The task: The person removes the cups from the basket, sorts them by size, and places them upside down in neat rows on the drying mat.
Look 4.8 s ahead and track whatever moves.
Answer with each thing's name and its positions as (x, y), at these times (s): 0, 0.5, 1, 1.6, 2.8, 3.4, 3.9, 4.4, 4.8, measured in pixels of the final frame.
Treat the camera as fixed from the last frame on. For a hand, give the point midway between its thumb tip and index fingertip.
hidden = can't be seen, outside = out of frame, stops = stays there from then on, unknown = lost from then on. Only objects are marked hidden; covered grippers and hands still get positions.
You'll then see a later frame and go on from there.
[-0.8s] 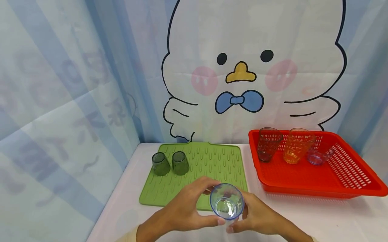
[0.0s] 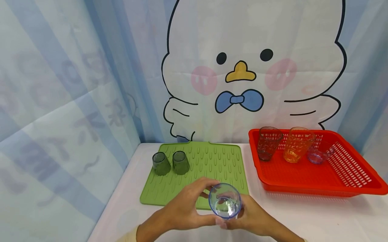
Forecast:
small clear blue cup: (225, 203) (220, 206) (223, 203) (223, 202) (221, 193) (216, 183) (209, 170) (202, 163) (200, 162)
left hand: (223, 199) (224, 202) (220, 199) (214, 200) (186, 197) (161, 190) (159, 192) stops
right hand: (219, 205) (222, 209) (230, 203) (232, 198) (227, 187) (219, 176) (210, 164) (202, 158) (200, 157)

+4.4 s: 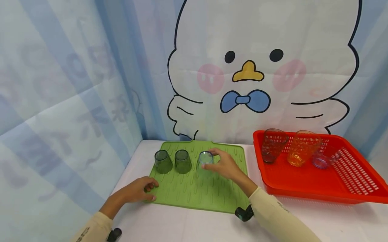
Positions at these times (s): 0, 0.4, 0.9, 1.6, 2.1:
right hand: (205, 158) (203, 157) (202, 156) (218, 159) (279, 147)

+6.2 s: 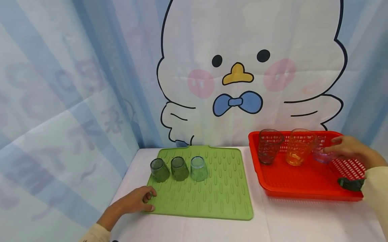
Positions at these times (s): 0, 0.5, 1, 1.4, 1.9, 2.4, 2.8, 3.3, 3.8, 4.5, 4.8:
small clear blue cup: hidden hidden hidden (330, 147) (299, 163) (268, 191) (245, 205) (235, 212) (232, 214) (229, 208) (228, 208)
left hand: (158, 202) (158, 201) (163, 195) (175, 193) (194, 189) (212, 194) (226, 205) (232, 212) (231, 212) (226, 206) (224, 203)

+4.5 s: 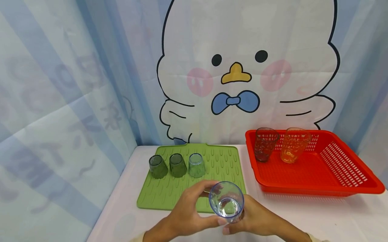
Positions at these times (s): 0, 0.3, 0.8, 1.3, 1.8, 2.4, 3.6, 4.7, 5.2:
small clear blue cup: (227, 202) (226, 202) (224, 205) (226, 202) (224, 202) (217, 190) (218, 165) stops
left hand: (224, 200) (222, 197) (221, 196) (220, 200) (220, 201) (194, 197) (158, 195) stops
right hand: (220, 209) (220, 208) (227, 210) (234, 200) (231, 196) (223, 184) (218, 160) (218, 158) (223, 165)

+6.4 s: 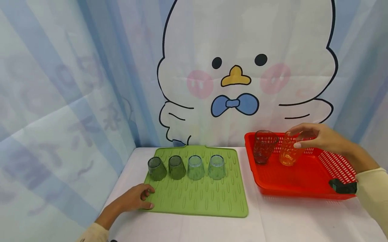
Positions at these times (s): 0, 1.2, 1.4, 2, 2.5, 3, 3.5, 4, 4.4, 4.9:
tall clear yellow cup: (293, 148) (293, 148) (293, 148) (297, 149) (297, 147) (289, 163) (269, 183) (243, 199) (232, 205) (228, 205)
left hand: (157, 198) (157, 198) (157, 198) (157, 195) (166, 190) (182, 186) (199, 189) (219, 196) (224, 202) (226, 202)
right hand: (291, 140) (296, 141) (296, 141) (299, 141) (300, 141) (292, 159) (270, 181) (243, 196) (233, 202) (228, 205)

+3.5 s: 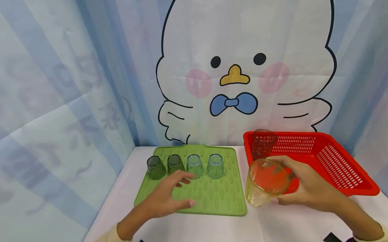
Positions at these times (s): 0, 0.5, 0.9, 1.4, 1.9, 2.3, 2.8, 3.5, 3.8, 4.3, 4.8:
tall clear yellow cup: (266, 182) (241, 198) (230, 203) (225, 204) (222, 203) (221, 201) (218, 201) (222, 198) (225, 196) (222, 197) (219, 199)
left hand: (197, 188) (216, 195) (222, 200) (223, 201) (222, 198) (219, 197) (214, 196) (207, 193) (206, 195) (205, 200) (197, 198)
right hand: (267, 179) (240, 195) (231, 200) (225, 203) (222, 207) (216, 214) (218, 215) (236, 197) (240, 190) (239, 189) (235, 189)

